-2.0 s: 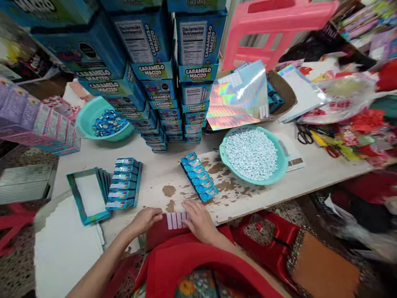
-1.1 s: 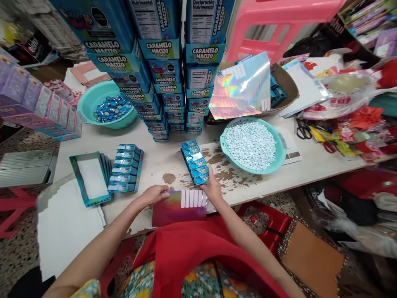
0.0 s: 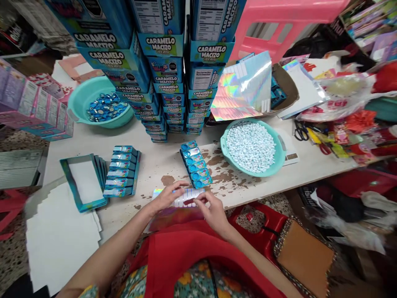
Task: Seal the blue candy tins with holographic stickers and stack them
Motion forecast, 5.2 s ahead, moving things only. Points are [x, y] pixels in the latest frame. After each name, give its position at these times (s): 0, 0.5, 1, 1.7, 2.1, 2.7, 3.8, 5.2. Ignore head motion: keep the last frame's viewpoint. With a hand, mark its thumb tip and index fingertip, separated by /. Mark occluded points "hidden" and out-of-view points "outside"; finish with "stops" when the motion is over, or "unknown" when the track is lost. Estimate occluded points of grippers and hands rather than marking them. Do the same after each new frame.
small holographic sticker: [189, 201] [199, 185] [202, 182] [202, 181] [202, 181] [202, 181] hidden hidden
small holographic sticker: hidden hidden hidden hidden hidden [181, 201] [204, 172] hidden
left hand: [185, 192]/[189, 186] [196, 186]/[194, 183] [194, 184]/[193, 184] [176, 190]/[172, 187] [171, 191]/[170, 194] [179, 190]/[182, 184] [171, 194]/[167, 190] [194, 167]/[194, 166]
right hand: [196, 200]/[197, 203] [206, 181]/[206, 183] [204, 177]/[206, 168] [214, 186]/[221, 177] [176, 200]/[175, 189] [184, 198]/[184, 201] [200, 183]/[198, 178] [204, 166]/[204, 167]

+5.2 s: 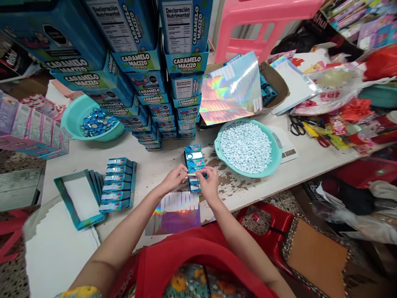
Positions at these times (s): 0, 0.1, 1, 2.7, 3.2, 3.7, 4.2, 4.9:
holographic sticker sheet: [174, 213] [174, 213] [168, 219] [170, 216] [167, 218] [166, 220] [167, 213] [167, 213]
small holographic sticker: hidden hidden hidden hidden hidden hidden [179, 173] [191, 155]
left hand: [188, 174]/[188, 173] [188, 170]/[188, 170] [150, 207]/[153, 201] [187, 169]/[184, 167] [147, 204]/[150, 199] [144, 203]/[147, 195] [177, 173]/[176, 177] unknown
right hand: [198, 172]/[199, 173] [199, 169]/[200, 171] [167, 204]/[164, 199] [202, 160]/[203, 159] [165, 203]/[161, 197] [148, 218]/[147, 215] [185, 170]/[185, 172] [200, 151]/[202, 150]

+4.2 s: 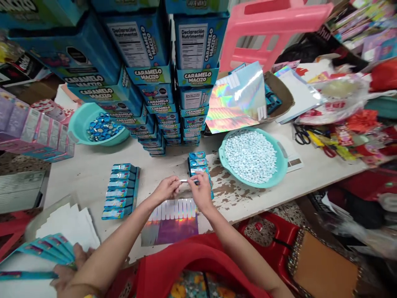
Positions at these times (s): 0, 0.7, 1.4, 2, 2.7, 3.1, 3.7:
holographic sticker sheet: [171, 221] [171, 221] [164, 228] [165, 227] [169, 228] [164, 226] [169, 218]
small holographic sticker: [184, 181] [196, 163] [197, 163] [197, 163] [197, 163] [197, 163] hidden
small holographic sticker: hidden hidden hidden hidden hidden [150, 216] [190, 163]
right hand: [190, 179]/[190, 180] [205, 159]/[206, 158] [155, 212]/[150, 202] [150, 220]/[146, 204] [150, 222]/[145, 209] [155, 212]/[154, 213] [197, 163]/[197, 163]

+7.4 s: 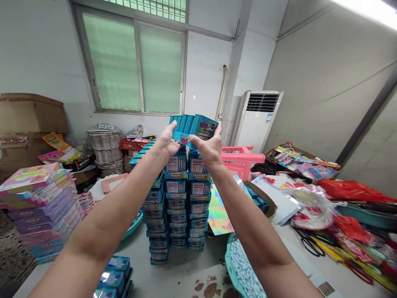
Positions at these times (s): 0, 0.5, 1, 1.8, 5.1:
tray of blue candy tins: [194, 131] [213, 218] outside outside outside
tray of blue candy tins: [199, 165] [199, 165] [199, 165] [199, 165] outside
left hand: [176, 118]/[183, 124] [200, 168]/[216, 172] [199, 258]/[213, 271] outside outside

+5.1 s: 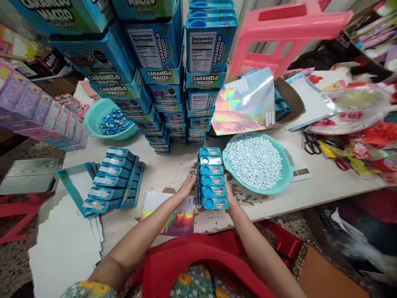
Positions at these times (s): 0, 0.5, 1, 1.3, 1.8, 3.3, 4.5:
holographic sticker sheet: [169, 214] [170, 219] [164, 230] [170, 236] [188, 289] outside [172, 248]
left hand: [195, 177]/[197, 174] [168, 200]/[168, 198] [165, 203]/[163, 203] [169, 204]/[166, 205] [205, 261]/[204, 238] [221, 272]/[214, 271] [146, 225]/[151, 220]
right hand: [225, 175]/[213, 176] [193, 220]/[193, 214] [189, 224]/[191, 214] [193, 230]/[192, 222] [208, 259]/[203, 245] [257, 272]/[249, 272] [196, 227]/[192, 223]

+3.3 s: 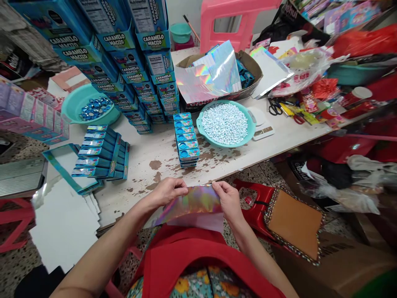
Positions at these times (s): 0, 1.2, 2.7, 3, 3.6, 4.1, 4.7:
holographic sticker sheet: [189, 207] [157, 197] [149, 178] [153, 180] [153, 180] [156, 187] [151, 188]
small holographic sticker: hidden hidden [174, 167] [180, 156] [187, 154] stops
left hand: [189, 190]/[186, 194] [133, 185]/[138, 183] [169, 161]/[173, 159] [176, 154]/[179, 157] [172, 156]/[175, 154] [166, 171]/[164, 173] [164, 174]/[163, 180]
right hand: [214, 184]/[212, 190] [177, 180]/[175, 179] [178, 162]/[179, 165] [185, 152]/[185, 153] [191, 148]/[196, 146] [201, 159]/[202, 157] [173, 183]/[168, 176]

